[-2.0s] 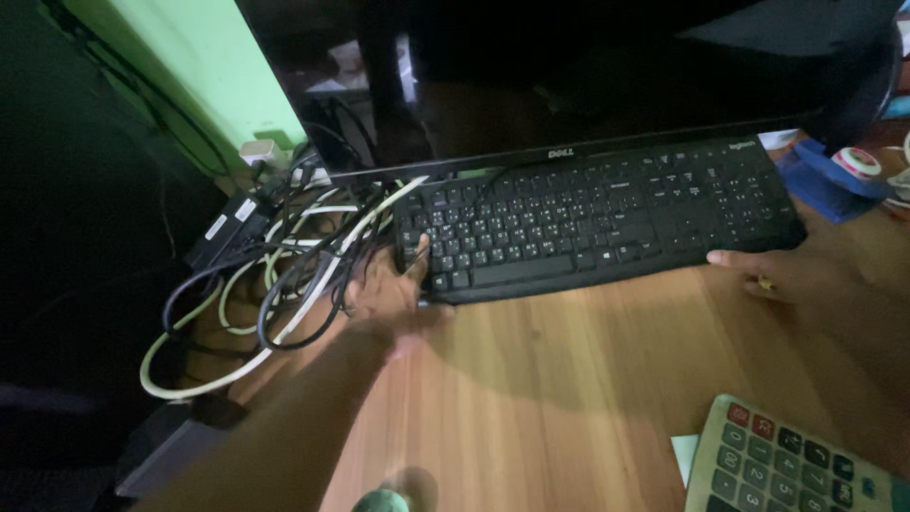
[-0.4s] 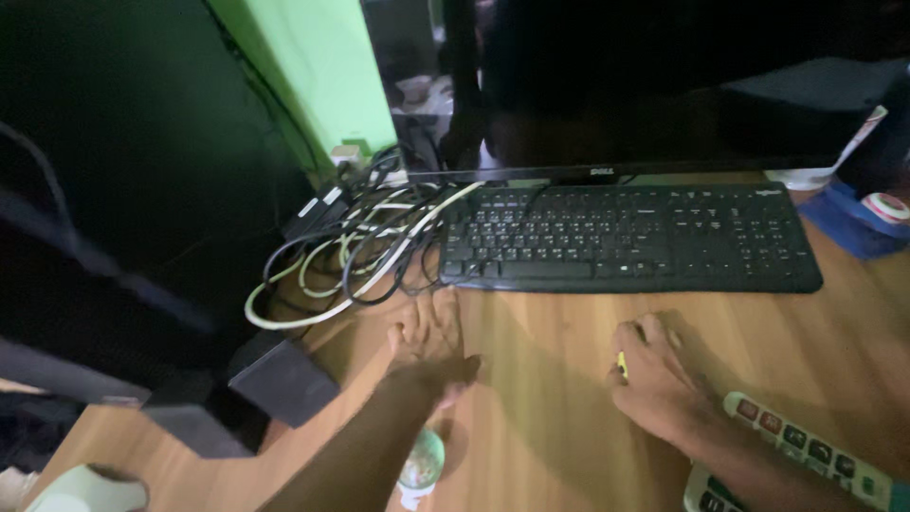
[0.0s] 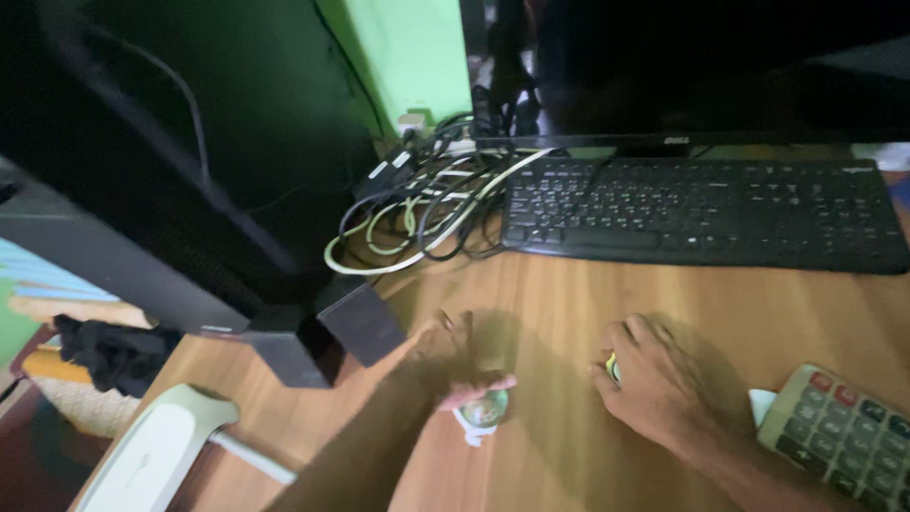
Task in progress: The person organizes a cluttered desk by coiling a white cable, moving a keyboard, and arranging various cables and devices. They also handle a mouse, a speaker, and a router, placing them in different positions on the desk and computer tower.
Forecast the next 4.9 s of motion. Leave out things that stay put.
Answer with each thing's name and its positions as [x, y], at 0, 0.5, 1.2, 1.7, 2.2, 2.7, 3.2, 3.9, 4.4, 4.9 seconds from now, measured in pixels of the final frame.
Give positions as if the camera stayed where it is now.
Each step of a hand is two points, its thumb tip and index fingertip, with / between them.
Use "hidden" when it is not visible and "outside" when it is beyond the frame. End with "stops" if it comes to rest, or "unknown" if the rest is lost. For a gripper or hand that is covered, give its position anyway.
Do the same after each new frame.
small black speaker: [294, 348] [294, 348] [301, 314] [319, 284] [319, 297] stops
small black speaker: [361, 321] [361, 321] [359, 293] [382, 279] stops
white cable: [424, 253] [424, 253] [424, 253] [424, 253] [389, 225] [398, 226] [410, 225] [456, 212] stops
left hand: [512, 378]/[465, 323] [395, 339]/[366, 354] [317, 327]/[250, 328] [336, 291]/[269, 302] [307, 217]/[301, 226] [322, 216]/[325, 202] [341, 225]/[342, 222] [409, 253]/[376, 182] [367, 317]/[334, 239] [194, 438]/[203, 376]
right hand: [598, 370]/[606, 350] [482, 345]/[492, 332] [333, 320]/[375, 267] [371, 276]/[386, 247] [370, 210]/[379, 211] [387, 210]/[396, 206] [388, 231]/[381, 224] [440, 232]/[451, 212] [393, 278]/[392, 239] [210, 411]/[185, 375]

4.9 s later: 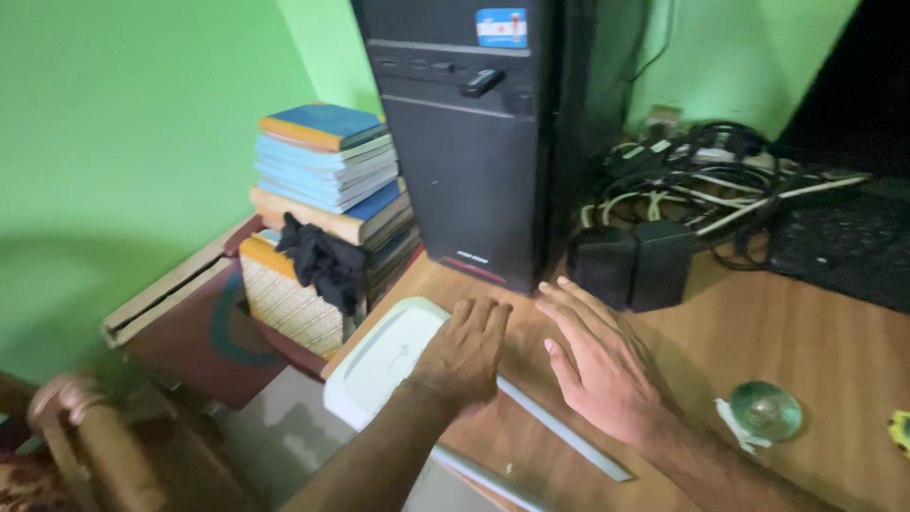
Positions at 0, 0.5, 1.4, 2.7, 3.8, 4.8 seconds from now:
white router with two antennas: [387, 363] [387, 365] [342, 402] [446, 298] [466, 302] [469, 299]
left hand: [484, 359]/[503, 306] [457, 404]/[472, 384] [361, 273]/[363, 267] [382, 206]/[362, 208] [407, 212]/[391, 208] [419, 210]/[396, 214]
right hand: [551, 341]/[540, 300] [528, 368]/[517, 329] [510, 328]/[499, 321] [478, 285]/[484, 263] [482, 267]/[479, 250] [492, 265]/[515, 260]

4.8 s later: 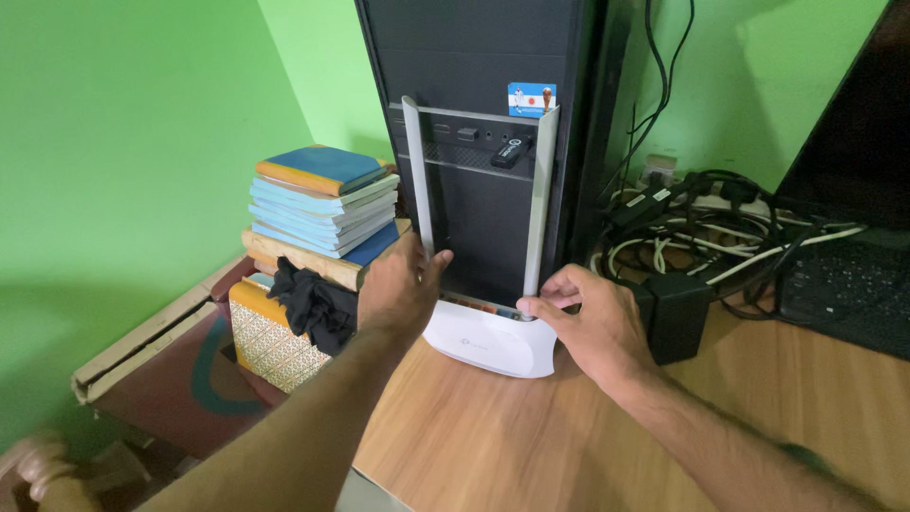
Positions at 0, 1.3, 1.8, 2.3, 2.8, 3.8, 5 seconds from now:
white router with two antennas: [488, 338] [490, 354] [490, 355] [477, 350] [465, 368] stops
left hand: [449, 255]/[424, 259] [455, 265]/[429, 283] [463, 274]/[417, 265] [514, 378]/[429, 333] [701, 435]/[659, 348] outside outside
right hand: [524, 306]/[544, 300] [525, 332]/[532, 323] [525, 348]/[548, 312] [539, 360]/[568, 314] [659, 383]/[685, 327] outside outside

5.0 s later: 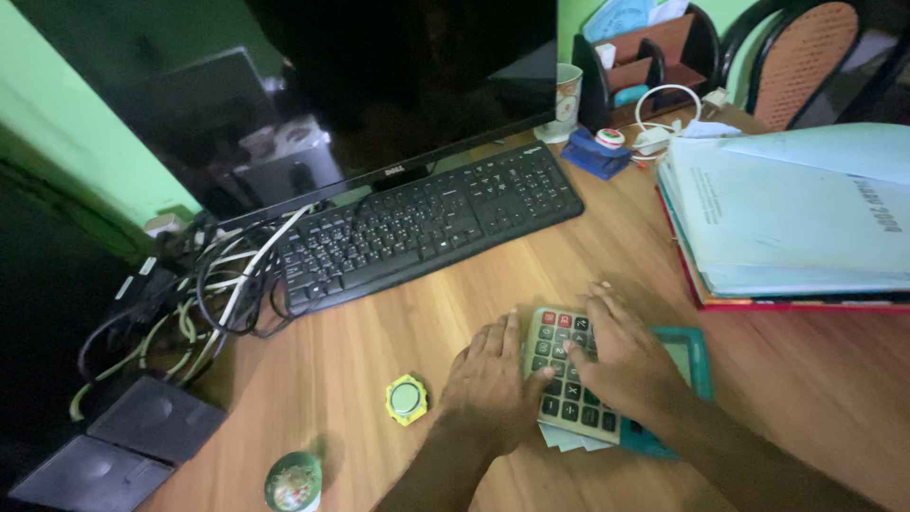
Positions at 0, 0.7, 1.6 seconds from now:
left hand: [550, 371]/[507, 315] [387, 440]/[325, 395] outside/[281, 464]
right hand: [576, 349]/[587, 298] [454, 386]/[448, 333] [383, 432]/[377, 384]

